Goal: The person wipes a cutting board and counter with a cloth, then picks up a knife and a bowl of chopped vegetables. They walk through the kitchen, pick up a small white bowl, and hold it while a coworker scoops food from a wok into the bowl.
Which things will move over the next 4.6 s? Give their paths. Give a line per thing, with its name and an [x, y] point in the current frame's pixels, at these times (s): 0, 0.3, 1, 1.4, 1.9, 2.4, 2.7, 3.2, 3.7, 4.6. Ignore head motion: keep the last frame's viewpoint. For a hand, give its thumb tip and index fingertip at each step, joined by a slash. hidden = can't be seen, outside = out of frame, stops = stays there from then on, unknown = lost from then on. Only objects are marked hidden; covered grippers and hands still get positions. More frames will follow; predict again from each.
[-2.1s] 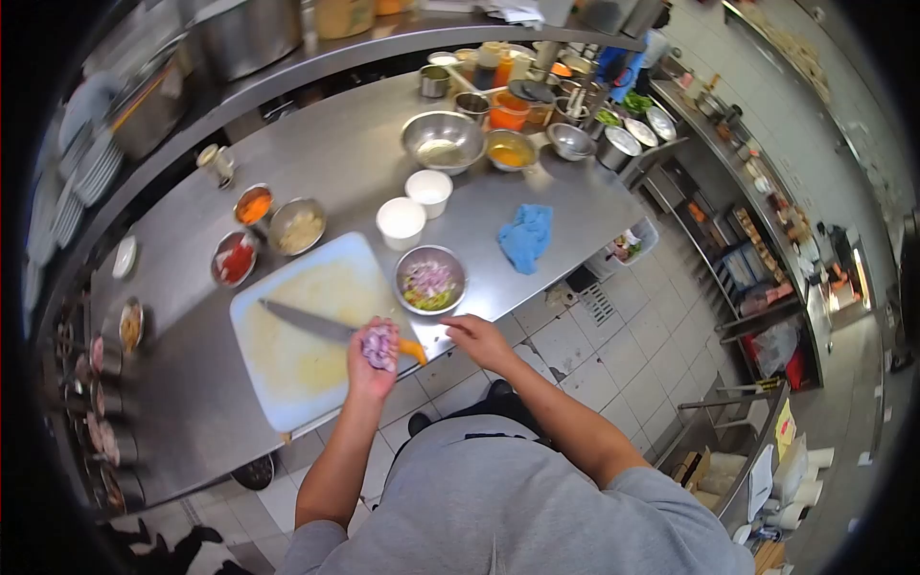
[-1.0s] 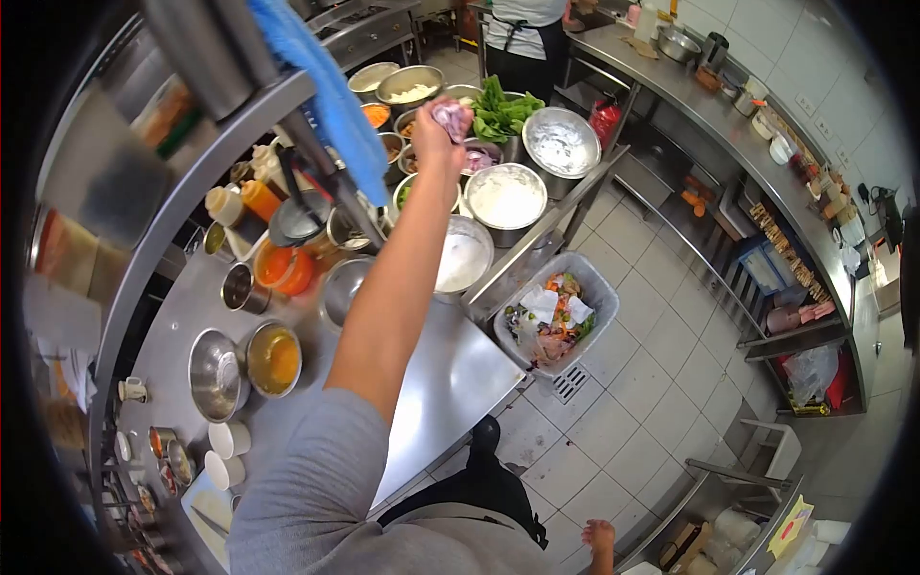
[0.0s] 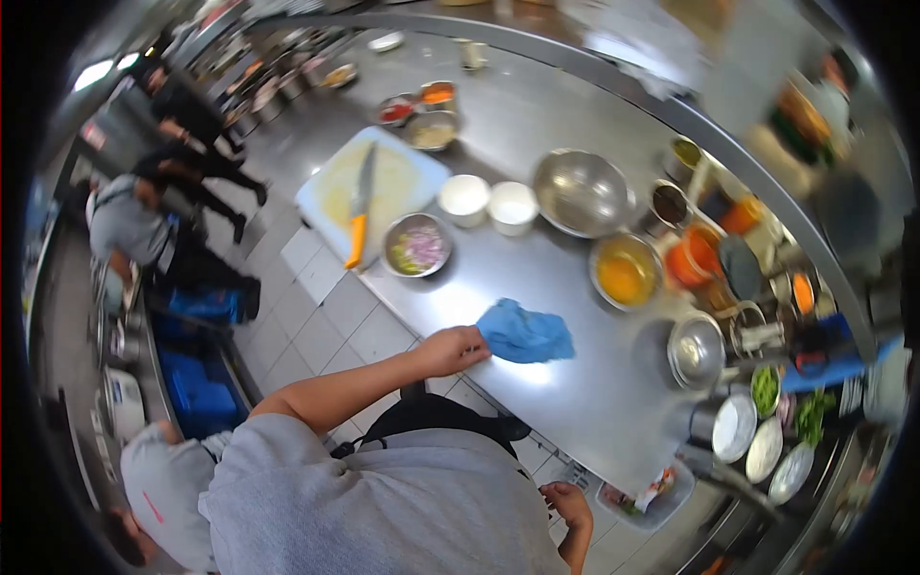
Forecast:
chef's knife with orange handle: [362, 206] [362, 206] [325, 214] [284, 254] [242, 285] [229, 237] [232, 234] [257, 214] [264, 220] [360, 218]
blue wiping cloth: [523, 333] [502, 327] [318, 249] [318, 183] [394, 170] [328, 175] [348, 168] [393, 170] [338, 308] [331, 239]
left hand: [487, 357]/[482, 354] [350, 267]/[343, 261] [293, 286]/[292, 274] [250, 307]/[250, 290] [241, 318]/[239, 316] [217, 275]/[217, 274] [217, 274]/[218, 272] [234, 255]/[236, 249] [240, 261]/[242, 255] [275, 269]/[285, 252]
right hand: [545, 492]/[542, 490] [488, 337]/[517, 312] [284, 245]/[295, 234] [289, 175]/[298, 166] [362, 173]/[377, 153] [304, 172]/[307, 162] [322, 178]/[323, 172] [354, 159]/[364, 154] [306, 277]/[312, 269] [299, 220]/[316, 213]

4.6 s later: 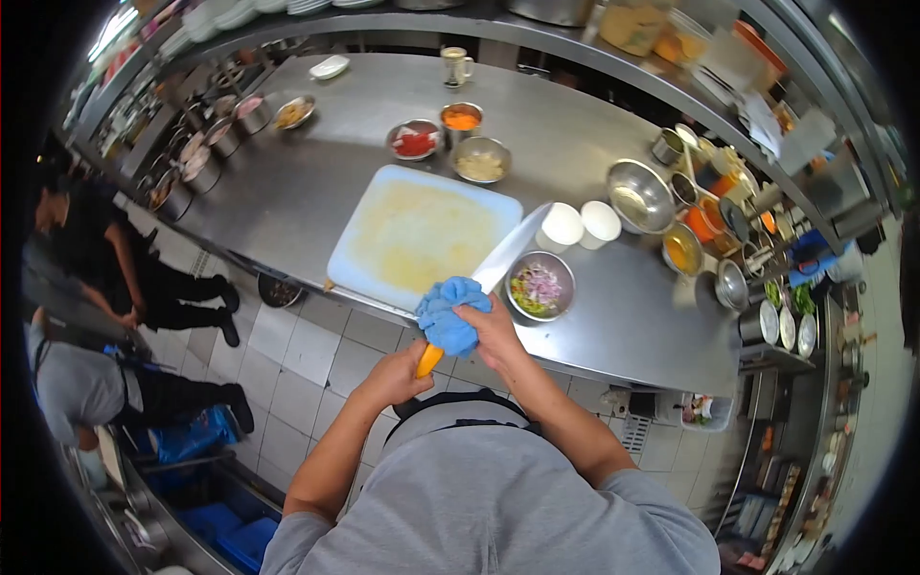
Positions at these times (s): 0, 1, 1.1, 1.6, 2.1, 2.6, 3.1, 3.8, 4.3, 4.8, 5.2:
chef's knife with orange handle: [486, 277] [637, 322] [643, 331] [596, 362] [536, 298] [526, 283] stops
blue wiping cloth: [451, 313] [644, 316] stops
small steel bowl of chopped onion and green vegetables: [539, 286] [539, 286] [539, 286] [540, 289] [496, 289] [562, 302] [593, 291] stops
white paper cup: [559, 226] [559, 226] [559, 226] [559, 226] [559, 226] [559, 226] [559, 226] [558, 190] [518, 209] [557, 159] [573, 141]
left hand: [432, 380]/[426, 353] [591, 402]/[587, 378] [572, 392]/[561, 378] [522, 290]/[509, 288] [472, 293]/[466, 297] [532, 300]/[529, 298] [500, 269]/[497, 270] [426, 230]/[426, 233] [437, 222]/[438, 226] [486, 236]/[486, 238] [458, 246]/[458, 247]
right hand: [459, 306]/[462, 289] [604, 371]/[607, 357] [622, 387]/[627, 378] [613, 411]/[623, 396] [547, 339]/[555, 321] [590, 311]/[585, 316] [588, 271]/[593, 251] [588, 194]/[576, 200] [550, 207]/[538, 217] [558, 168]/[562, 173] [570, 165]/[572, 158]

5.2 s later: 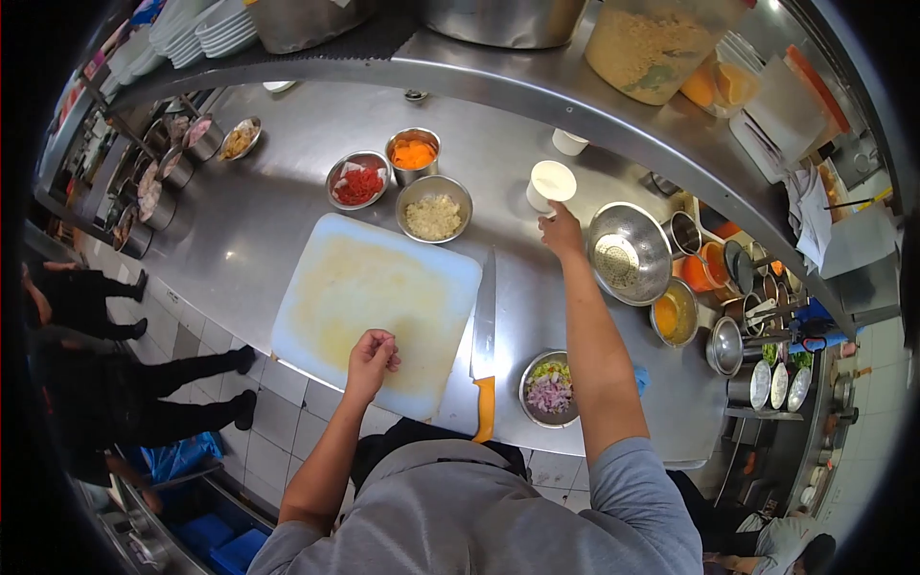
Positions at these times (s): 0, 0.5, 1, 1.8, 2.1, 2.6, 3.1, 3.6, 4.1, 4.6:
blue wiping cloth: [640, 379] [640, 379] [640, 379] [640, 379] [640, 379] [640, 379] [640, 379] [640, 379] [640, 379] [628, 471]
white paper cup: [551, 185] [550, 185] [554, 191] [582, 142] stops
left hand: [392, 343]/[393, 342] [357, 350]/[358, 350] [334, 345]/[335, 346] [344, 329]/[345, 330] [397, 343]/[398, 347] [514, 459]/[522, 455] [479, 447]/[479, 445] [561, 446]/[563, 433] [610, 391]/[624, 370] [628, 487]/[637, 482]
right hand: [544, 220]/[548, 208] [549, 181]/[550, 180] [553, 189]/[550, 186] [606, 220]/[606, 211] [689, 368]/[689, 367] [562, 462]/[561, 456] [568, 463]/[591, 439] [581, 472]/[577, 454] [567, 560]/[564, 557] [573, 562]/[595, 556]

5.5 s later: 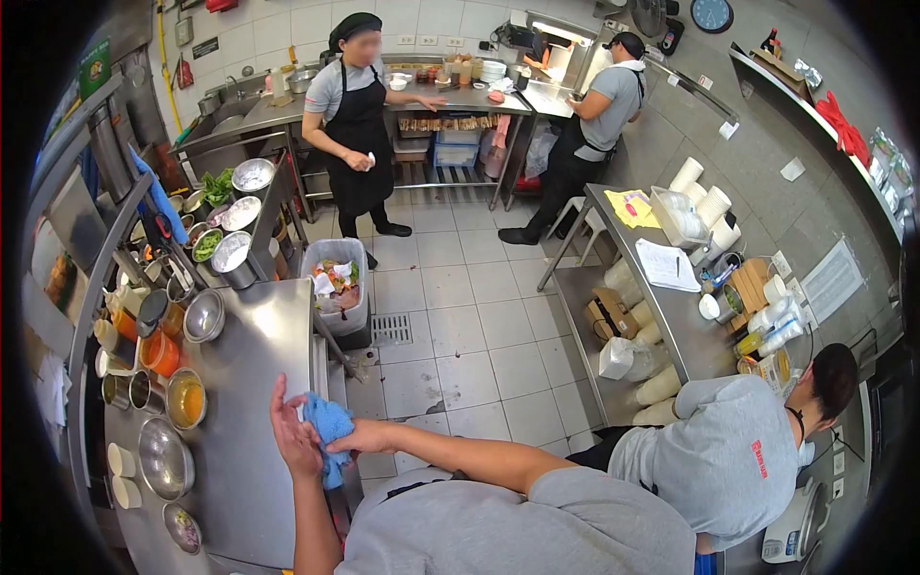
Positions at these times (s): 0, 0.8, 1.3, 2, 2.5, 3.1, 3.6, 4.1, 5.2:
blue wiping cloth: [326, 431] [295, 405] [318, 460] [249, 499] [258, 493] [257, 369] [262, 375] [263, 421] [263, 421]
left hand: [283, 416]/[285, 384] [242, 459]/[242, 446] [307, 453]/[280, 426] [272, 489]/[251, 488] [265, 474]/[247, 483] [262, 347]/[246, 346] [248, 347]/[248, 360] [371, 368]/[365, 376] [186, 522]/[190, 517]
right hand: [329, 450]/[324, 445] [304, 425]/[289, 409] [320, 470]/[299, 453] [444, 385]/[440, 383] [493, 373]/[492, 374] [462, 307]/[462, 310] [408, 271]/[405, 274] [421, 249]/[420, 251] [388, 323]/[388, 323]

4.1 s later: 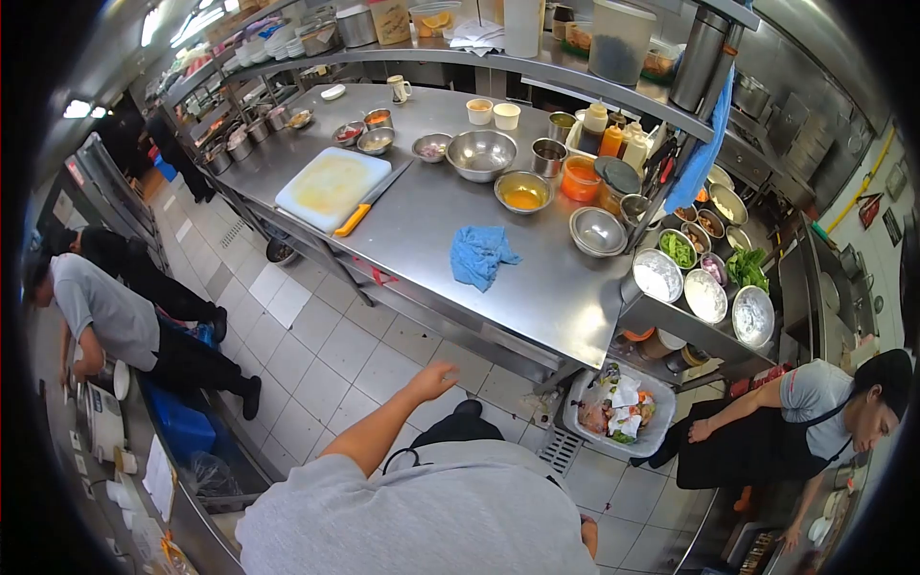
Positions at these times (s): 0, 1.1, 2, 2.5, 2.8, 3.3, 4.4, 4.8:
left hand: [456, 381]/[456, 372] [429, 152]/[435, 158] [454, 214]/[458, 210] [367, 347]/[372, 337] [319, 408]/[324, 413] [279, 367]/[282, 369] [343, 318]/[344, 320] [389, 377]/[388, 376]
right hand: [577, 515]/[579, 514] [508, 433]/[512, 434] [500, 445]/[499, 448] [547, 410]/[548, 410] [474, 409]/[475, 411] [402, 376]/[411, 373] [438, 480]/[442, 484] [478, 517]/[478, 517]

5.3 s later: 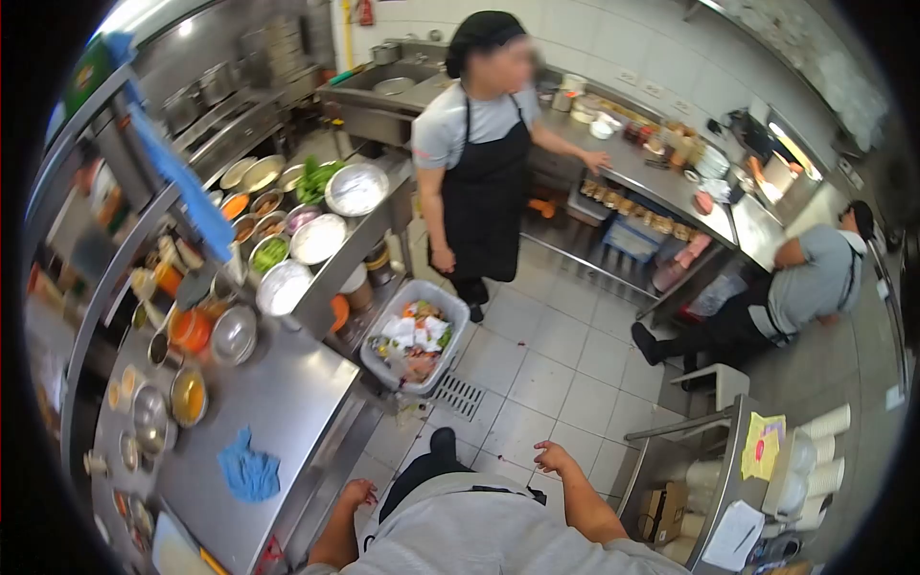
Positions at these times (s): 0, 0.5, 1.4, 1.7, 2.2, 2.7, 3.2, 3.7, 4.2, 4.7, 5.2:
left hand: [373, 482]/[377, 489] [424, 252]/[427, 250] [491, 260]/[491, 263] [481, 260]/[480, 264] [464, 220]/[464, 224] [463, 195]/[462, 198] [476, 170]/[477, 172] [472, 154]/[470, 158] [448, 161]/[447, 170] [377, 156]/[375, 166] [325, 130]/[327, 136]
right hand: [532, 460]/[533, 451] [561, 434]/[560, 436] [610, 314]/[608, 316] [583, 290]/[581, 293] [540, 217]/[538, 223] [548, 136]/[545, 141] [531, 99]/[528, 103] [531, 97]/[527, 101] [485, 100]/[480, 105] [377, 97]/[372, 103] [339, 113]/[338, 118]

